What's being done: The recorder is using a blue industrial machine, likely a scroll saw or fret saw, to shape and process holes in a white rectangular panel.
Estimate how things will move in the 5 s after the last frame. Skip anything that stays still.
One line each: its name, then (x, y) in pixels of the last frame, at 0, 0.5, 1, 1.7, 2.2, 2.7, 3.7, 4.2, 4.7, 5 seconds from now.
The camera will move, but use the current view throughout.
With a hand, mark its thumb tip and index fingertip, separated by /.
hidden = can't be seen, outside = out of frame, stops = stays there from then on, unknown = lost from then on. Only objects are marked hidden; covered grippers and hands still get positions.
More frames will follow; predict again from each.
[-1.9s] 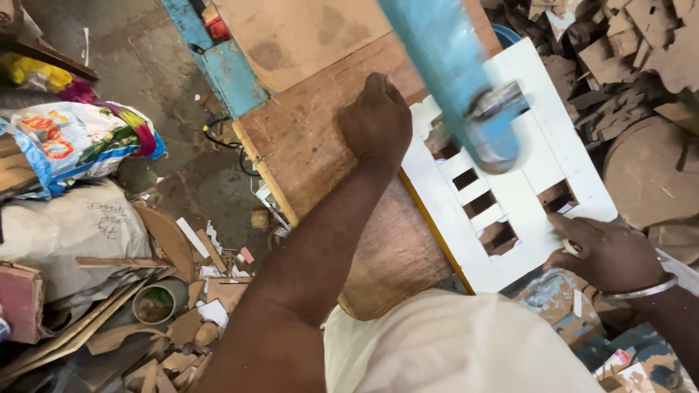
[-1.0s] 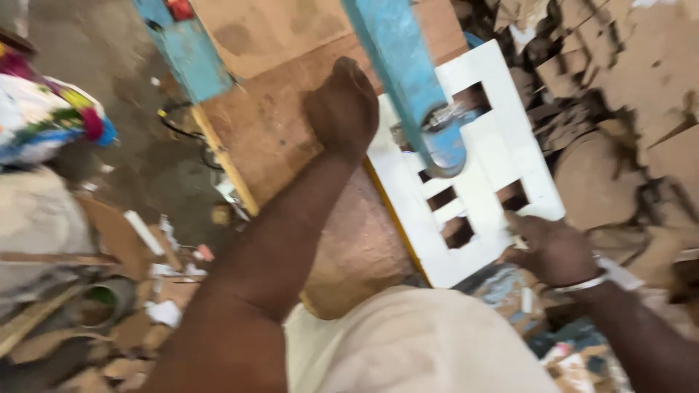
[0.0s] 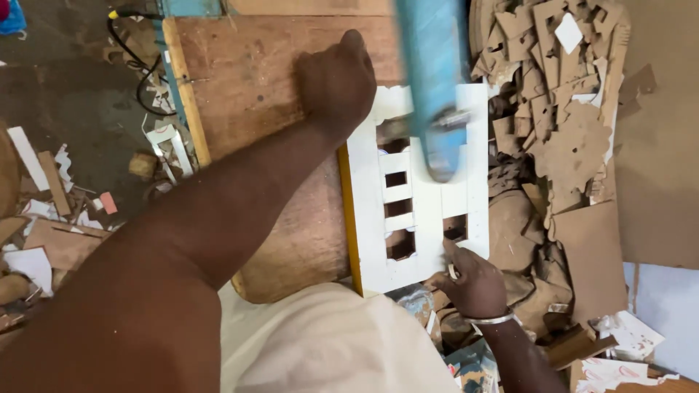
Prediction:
white panel with yellow edges and cut-out holes: (421, 188) (419, 181) (420, 180) (434, 173) (436, 111) (426, 82) (413, 79) (414, 75) stops
left hand: (360, 53)/(356, 64) (359, 39)/(355, 51) (359, 39)/(355, 47) (361, 51)/(349, 52) (354, 129)/(330, 104) (375, 134)/(327, 79) (364, 142)/(314, 84) stops
right hand: (428, 284)/(447, 239) (426, 277)/(448, 232) (428, 274)/(449, 229) (438, 265)/(466, 228) (492, 158)/(504, 148) (509, 106)/(520, 93) (501, 100)/(512, 90) stops

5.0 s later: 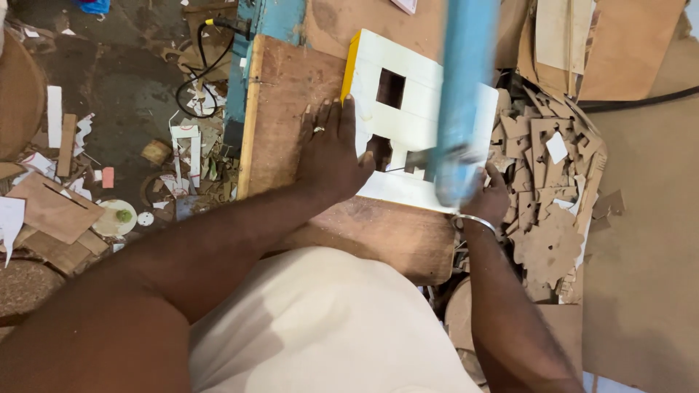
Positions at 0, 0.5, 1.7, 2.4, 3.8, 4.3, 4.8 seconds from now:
left hand: (368, 157)/(344, 97) (369, 158)/(345, 97) (294, 37)/(250, 16) (385, 118)/(377, 71) (379, 123)/(363, 69) stops

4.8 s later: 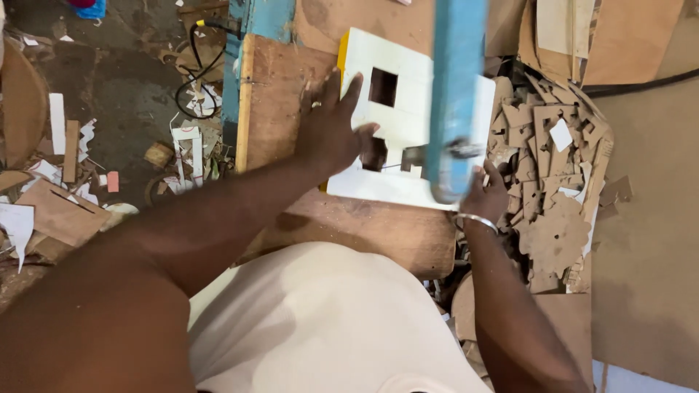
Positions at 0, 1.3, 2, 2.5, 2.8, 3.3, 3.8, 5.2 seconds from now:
white panel with yellow edges and cut-out holes: (411, 120) (423, 135) (423, 128) (427, 128) (427, 125) (426, 126) (426, 126) (418, 128)
left hand: (374, 129)/(356, 76) (385, 128)/(374, 86) (389, 122)/(378, 79) (393, 119)/(383, 76) (395, 117)/(387, 72) (396, 114)/(388, 71) (396, 114)/(389, 71) (365, 204)/(366, 168)

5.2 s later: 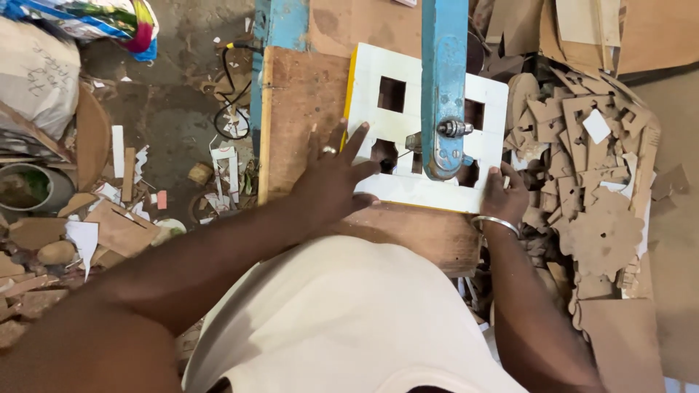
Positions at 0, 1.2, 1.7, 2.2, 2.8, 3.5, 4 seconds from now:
white panel with yellow edges and cut-out holes: (422, 129) (436, 136) stops
steel open-ended wrench on a string: hidden (534, 139) hidden hidden (410, 235) stops
small white square electrical switch: hidden outside outside outside outside (394, 22) (349, 153)
left hand: (375, 203)/(374, 170) (505, 98)/(493, 92) (496, 89)/(499, 80) (598, 43)/(600, 41) (398, 0)/outside (389, 24)/(389, 1) (333, 133)/(368, 132)
right hand: (494, 170)/(499, 165) (646, 108)/(584, 110) (579, 66)/(532, 94) (503, 224)/(507, 228) (439, 223)/(436, 219) (456, 245)/(456, 240) (447, 223)/(454, 209)

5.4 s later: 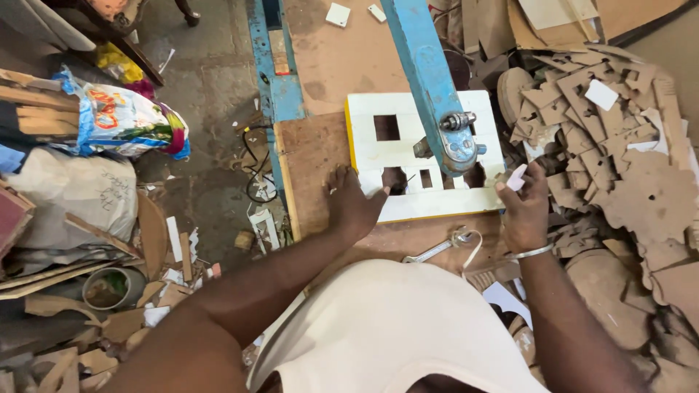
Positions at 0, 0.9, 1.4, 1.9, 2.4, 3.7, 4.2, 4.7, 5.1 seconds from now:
white panel with yellow edges and cut-out holes: (426, 158) (438, 176) (438, 175) (439, 174) (439, 175) (428, 176) (425, 176) (399, 147) (370, 150)
small white square electrical switch: (516, 179) (436, 207) (426, 208) (424, 206) (426, 208) (484, 220) (480, 219) (574, 200) (545, 208)
left hand: (386, 191)/(351, 167) (409, 217)/(379, 182) (408, 217)/(379, 182) (406, 214)/(375, 182) (406, 215)/(375, 182) (380, 197)/(360, 177) (385, 200)/(382, 189) (343, 177)/(351, 166) (301, 190)/(309, 171)
right hand: (499, 187)/(530, 163) (433, 240)/(429, 180) (427, 241)/(424, 186) (427, 237)/(426, 185) (428, 238)/(427, 184) (487, 246)/(500, 203) (485, 247)/(486, 197) (577, 213)/(597, 189) (552, 215)/(566, 193)

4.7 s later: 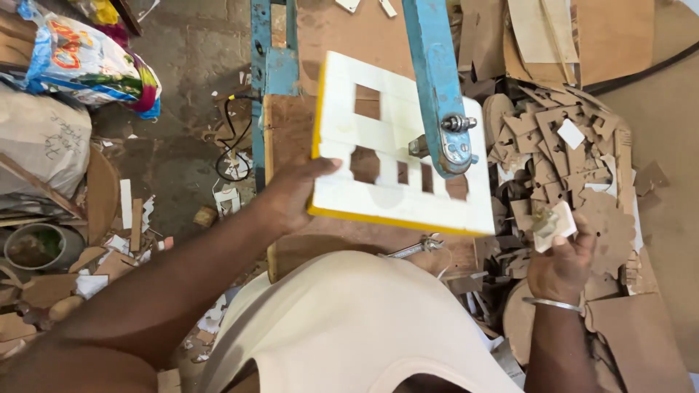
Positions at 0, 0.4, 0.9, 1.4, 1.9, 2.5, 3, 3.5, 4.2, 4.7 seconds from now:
white panel with yellow edges and cut-out holes: (400, 145) (370, 142) (341, 148) (339, 158) (334, 152) stops
small white square electrical switch: (554, 226) (525, 230) (507, 209) (429, 118) (376, 55) (368, 28) stops
left hand: (340, 164)/(348, 155) (294, 169)/(303, 152) (280, 176)/(284, 167) (279, 186)/(270, 169) (225, 138)/(214, 130) (492, 155)/(499, 134) (447, 157)/(480, 140) (440, 139)/(473, 135) (435, 154)/(470, 145) (438, 161)/(476, 150)
right hand: (551, 240)/(571, 220) (527, 238)/(542, 220) (528, 213)/(516, 192) (468, 103)/(441, 107) (383, 86)/(378, 69) (431, 208)/(437, 182) (392, 181)/(414, 143) (376, 162)/(405, 138) (401, 166)/(417, 145) (440, 152)/(446, 139)

